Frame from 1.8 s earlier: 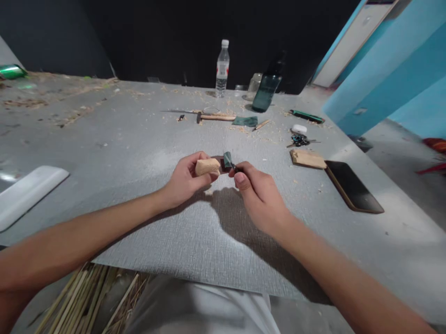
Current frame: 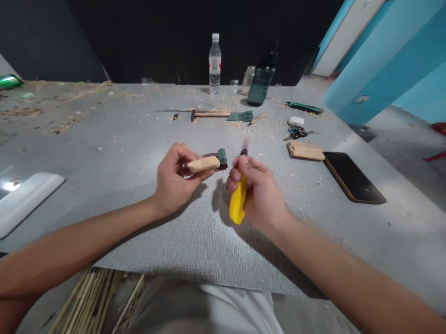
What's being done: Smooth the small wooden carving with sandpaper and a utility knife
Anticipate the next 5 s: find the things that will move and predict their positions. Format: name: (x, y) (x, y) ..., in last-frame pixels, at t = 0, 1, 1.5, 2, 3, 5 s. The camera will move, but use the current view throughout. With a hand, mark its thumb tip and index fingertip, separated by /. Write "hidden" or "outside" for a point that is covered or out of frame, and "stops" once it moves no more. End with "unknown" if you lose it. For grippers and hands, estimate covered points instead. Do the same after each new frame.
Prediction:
small wooden carving: (204, 164) (205, 169) (210, 175) (210, 176) (217, 187) (206, 182)
yellow utility knife: (240, 190) (240, 187) (233, 189) (234, 173) (235, 170) hidden
left hand: (215, 174)/(194, 168) (210, 171)/(209, 159) (211, 165)/(215, 167) (214, 176)/(215, 176) (220, 181)/(218, 193) (207, 155)/(215, 172)
right hand: (241, 155)/(242, 167) (235, 191)/(237, 193) (228, 195)/(228, 198) (243, 172)/(243, 173) (245, 173)/(243, 173) unknown

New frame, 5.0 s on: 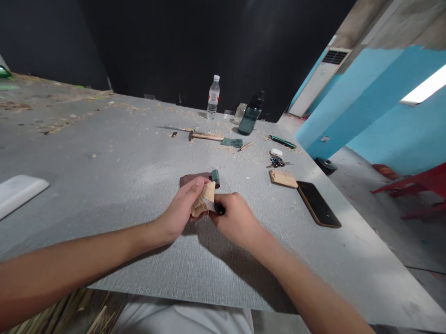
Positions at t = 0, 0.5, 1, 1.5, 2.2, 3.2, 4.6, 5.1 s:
small wooden carving: (204, 199) (210, 201) (204, 200) (209, 198) (209, 201) (211, 203) (205, 202) (213, 206)
yellow utility knife: hidden (222, 199) (221, 208) (220, 202) (223, 203) (227, 205) (225, 204) (223, 201)
left hand: (209, 177)/(211, 191) (219, 192)/(211, 217) (209, 175)/(204, 201) (206, 179)/(202, 202) (206, 184)/(202, 204) (208, 190)/(208, 203) (207, 179)/(208, 199) (215, 184)/(207, 207)

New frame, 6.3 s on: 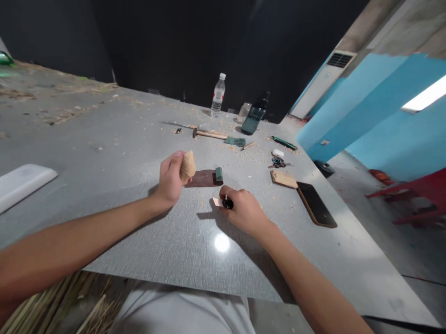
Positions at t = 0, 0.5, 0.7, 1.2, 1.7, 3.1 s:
small wooden carving: (187, 166) (187, 166) (187, 163) (180, 157) (182, 161) (179, 156)
yellow utility knife: (228, 203) (217, 205) (215, 205) (255, 148) (276, 179) (251, 187)
left hand: (184, 149)/(186, 168) (183, 146)/(186, 167) (180, 145)/(185, 166) (174, 141)/(179, 161) (175, 142)/(179, 163) (174, 138)/(175, 159)
right hand: (223, 206)/(218, 200) (215, 207)/(202, 201) (213, 208)/(204, 202) (244, 158)/(250, 152) (250, 158)/(252, 161) (249, 191)/(246, 186)

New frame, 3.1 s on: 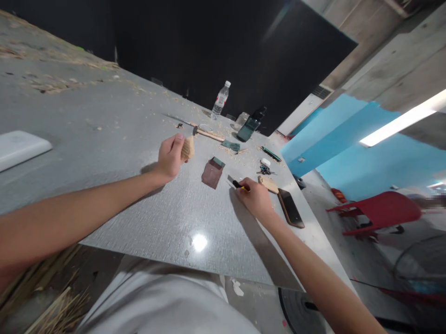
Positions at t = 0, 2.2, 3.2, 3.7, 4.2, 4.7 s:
small wooden carving: (187, 148) hidden (183, 148) (184, 150) (186, 161) (189, 166)
yellow utility knife: (242, 186) (224, 183) (231, 153) (222, 142) (224, 145) (236, 142)
right hand: (240, 189)/(238, 185) (221, 190)/(217, 189) (227, 168)/(222, 164) (220, 158)/(213, 155) (223, 160)/(219, 159) (229, 156)/(227, 156)

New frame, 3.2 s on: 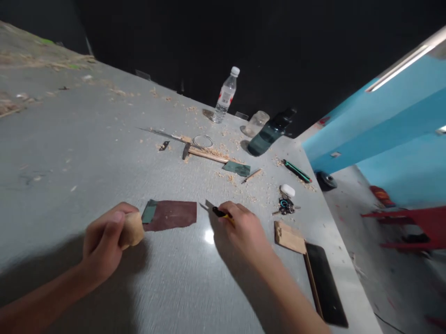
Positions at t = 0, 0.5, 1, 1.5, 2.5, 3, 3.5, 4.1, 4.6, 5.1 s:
small wooden carving: (132, 229) (146, 214) (153, 226) (156, 235) (154, 236) (154, 236) (154, 236) (179, 224) (185, 211) (185, 211)
yellow utility knife: (224, 214) (212, 198) (217, 208) (232, 208) (236, 215) stops
curled brown sandpaper with green backing: (169, 214) (169, 214) (169, 214) (169, 214) (169, 214) (169, 214) (180, 208) (232, 213) (201, 205) (200, 207)
left hand: (122, 210)/(134, 228) (144, 197)/(142, 216) (156, 209)/(164, 205) (160, 222)/(168, 215) unknown
right hand: (223, 218)/(215, 211) (213, 202)/(205, 194) (215, 210)/(210, 204) (224, 206)/(222, 201) (217, 149)/(193, 125) (195, 166)/(176, 146) (185, 189)/(180, 182) (241, 217)/(249, 210) (203, 224)/(195, 207) (203, 224)/(192, 215)

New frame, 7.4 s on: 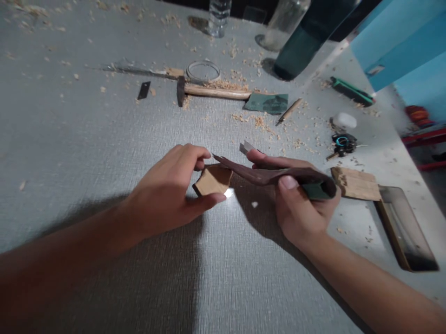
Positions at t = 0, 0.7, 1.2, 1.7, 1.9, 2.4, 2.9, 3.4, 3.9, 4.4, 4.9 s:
small wooden carving: (213, 180) (226, 170) stops
curled brown sandpaper with green backing: (240, 174) (253, 176) (254, 182) (239, 206) (237, 204) (232, 201) (233, 174) (218, 154) (209, 160) (211, 168) (218, 169)
left hand: (221, 193)/(212, 165) (216, 186)/(225, 144) (203, 176)/(206, 178) (212, 192)/(227, 193) (211, 188)/(221, 196) (202, 182)/(201, 193) (209, 175)/(193, 181) (190, 148)/(175, 156) (195, 155)/(178, 160) (197, 161)/(186, 164) (197, 164)/(189, 166)

